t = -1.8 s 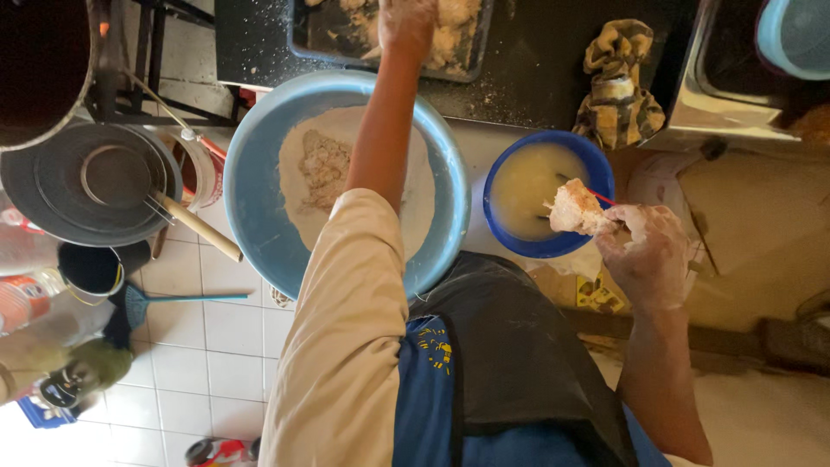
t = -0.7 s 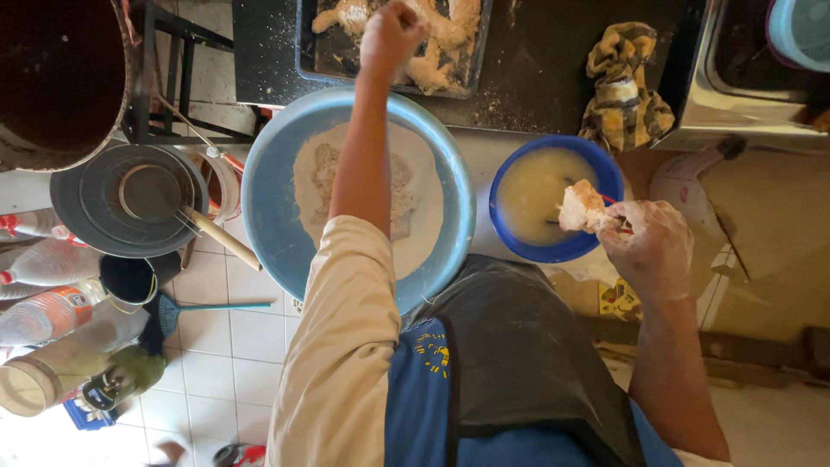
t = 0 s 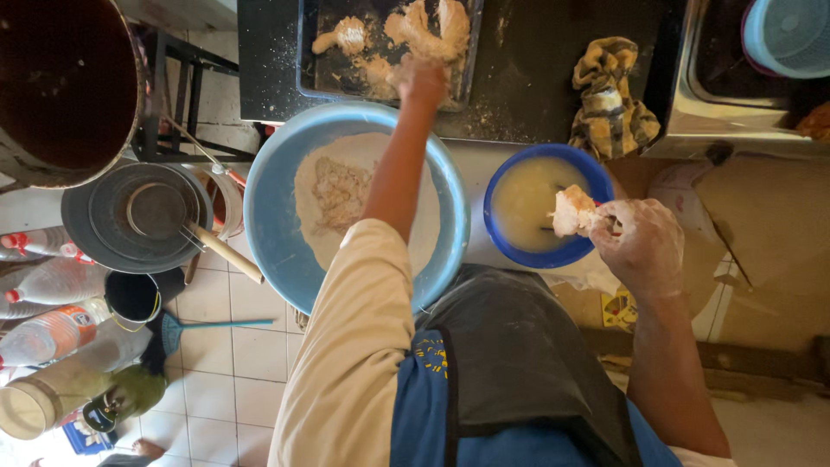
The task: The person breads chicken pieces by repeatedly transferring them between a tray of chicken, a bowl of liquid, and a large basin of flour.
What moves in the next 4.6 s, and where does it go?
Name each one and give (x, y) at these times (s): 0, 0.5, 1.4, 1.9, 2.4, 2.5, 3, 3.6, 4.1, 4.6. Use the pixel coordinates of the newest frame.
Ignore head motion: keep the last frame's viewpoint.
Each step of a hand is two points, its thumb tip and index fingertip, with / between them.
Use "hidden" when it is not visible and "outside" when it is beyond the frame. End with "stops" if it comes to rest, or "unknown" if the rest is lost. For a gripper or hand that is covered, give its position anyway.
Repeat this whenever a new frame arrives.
plump floured chicken piece: (573, 211) (574, 195) (553, 174) (551, 184) (563, 192) (567, 189) (570, 183) (576, 179) stops
small floured chicken piece: (418, 75) (443, 91) (540, 202) (541, 205) (547, 231) (545, 235) (543, 237) (543, 234) (538, 227) (538, 226)
left hand: (439, 65)/(432, 61) (435, 65)/(425, 62) (523, 196)/(522, 186) (524, 197)/(521, 190) (530, 218)/(521, 210) (530, 221)/(523, 210) (530, 226)/(528, 214) (529, 224)/(529, 212) stops
right hand: (597, 226)/(603, 214) (612, 212)/(618, 208) (606, 211)/(615, 202) (606, 226)/(614, 215) (620, 237)/(623, 232) (619, 235)/(621, 228) (611, 226)/(611, 216) (615, 220)/(618, 211) (631, 225)/(625, 216) (627, 222)/(619, 212)

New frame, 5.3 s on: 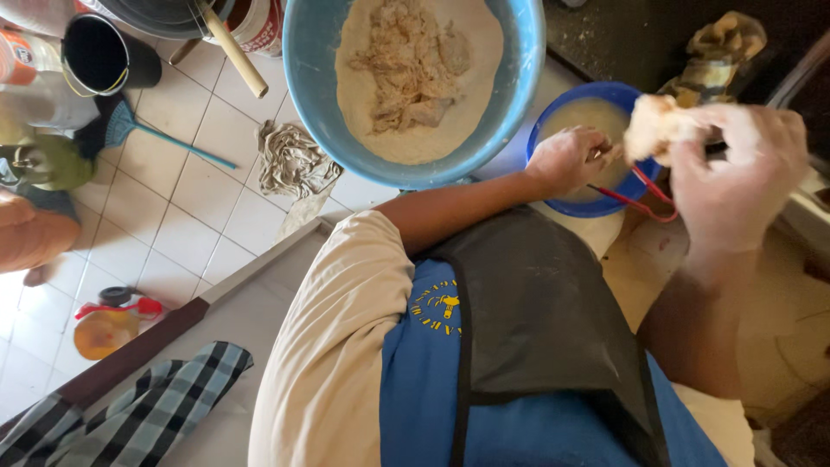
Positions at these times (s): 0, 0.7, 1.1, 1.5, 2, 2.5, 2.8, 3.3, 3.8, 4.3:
plump floured chicken piece: (652, 127) (449, 73) (449, 73) (449, 73) (449, 73) (449, 73) (449, 73) (449, 73) (449, 73) hidden
small floured chicken piece: (606, 153) (629, 147) (642, 144) (648, 164) (645, 164) (646, 165) (645, 168) (646, 169) (645, 167) (633, 168)
knobbly floured chicken piece: hidden hidden hidden outside outside outside outside outside outside (677, 29)
left hand: (608, 158)/(603, 152) (623, 155)/(622, 148) (648, 156)/(640, 154) (648, 169)/(648, 164) (642, 168)/(647, 164) (641, 169)/(646, 164) (645, 170)/(644, 167) (635, 174)/(643, 167) (640, 170)/(647, 166) (633, 172)/(630, 167)
right hand: (701, 138)/(696, 134) (497, 70)/(480, 65) outside outside outside outside outside outside outside (709, 22)/(708, 17)

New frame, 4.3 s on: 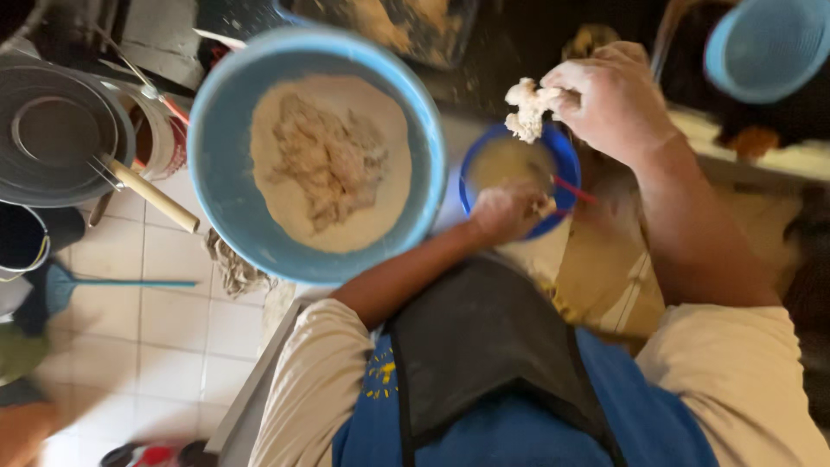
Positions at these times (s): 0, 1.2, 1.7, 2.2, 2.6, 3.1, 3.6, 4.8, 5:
small floured chicken piece: (545, 206) (531, 216) (532, 196) (545, 193) stops
knobbly floured chicken piece: (529, 108) (519, 175) (544, 185) stops
long floured chicken piece: hidden hidden hidden hidden hidden (431, 3) outside (407, 12) (406, 12)
left hand: (546, 210)/(542, 205) (527, 228)/(531, 212) (537, 205)/(538, 189) (550, 200)/(547, 189) stops
right hand: (552, 98)/(549, 93) (541, 180)/(536, 171) (551, 186)/(554, 178) (490, 66)/(491, 58) unknown

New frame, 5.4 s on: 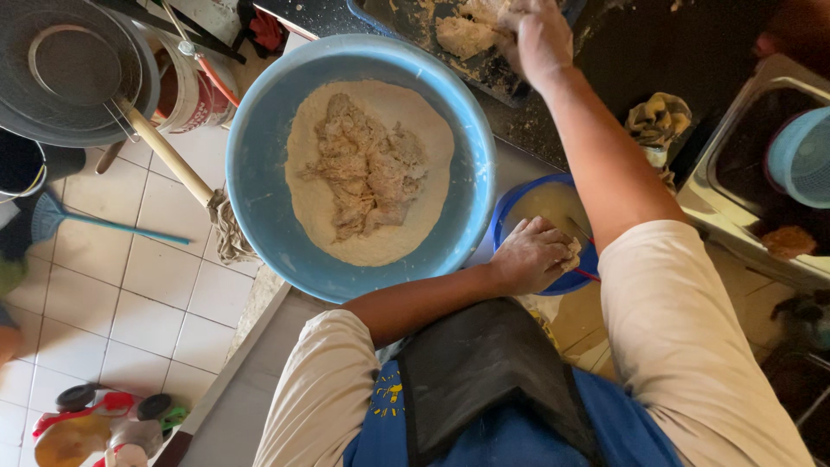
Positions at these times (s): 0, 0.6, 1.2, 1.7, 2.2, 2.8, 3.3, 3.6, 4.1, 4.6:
small floured chicken piece: (569, 259) (566, 258) (563, 259) (557, 256) (559, 267) (546, 278) (545, 281) (545, 281) (551, 290) (564, 287)
knobbly floured chicken piece: (573, 246) (570, 245) (567, 246) (561, 245) (566, 258) (559, 268) (558, 272) (557, 269) (564, 270) (578, 266)
long floured chicken piece: (473, 29) (478, 33) (490, 32) (551, 86) (570, 216) (541, 219) (542, 233) (547, 232) (579, 247) (584, 261)
left hand: (572, 267)/(571, 257) (565, 266)/(566, 257) (562, 267)/(564, 255) (564, 266)/(562, 254) (549, 275)/(557, 264) (537, 281)/(545, 274) (537, 281)/(545, 274) (535, 279)/(542, 273) (550, 279)/(553, 271) (567, 270)/(569, 262)
right hand: (496, 34)/(504, 22) (519, 29)/(519, 21) (530, 27)/(526, 22) (591, 89)/(592, 76) (578, 223)/(581, 217) (551, 222)/(552, 216) (541, 236)/(543, 233) (546, 240)/(548, 240) (581, 263)/(590, 248) (589, 271)/(599, 258)

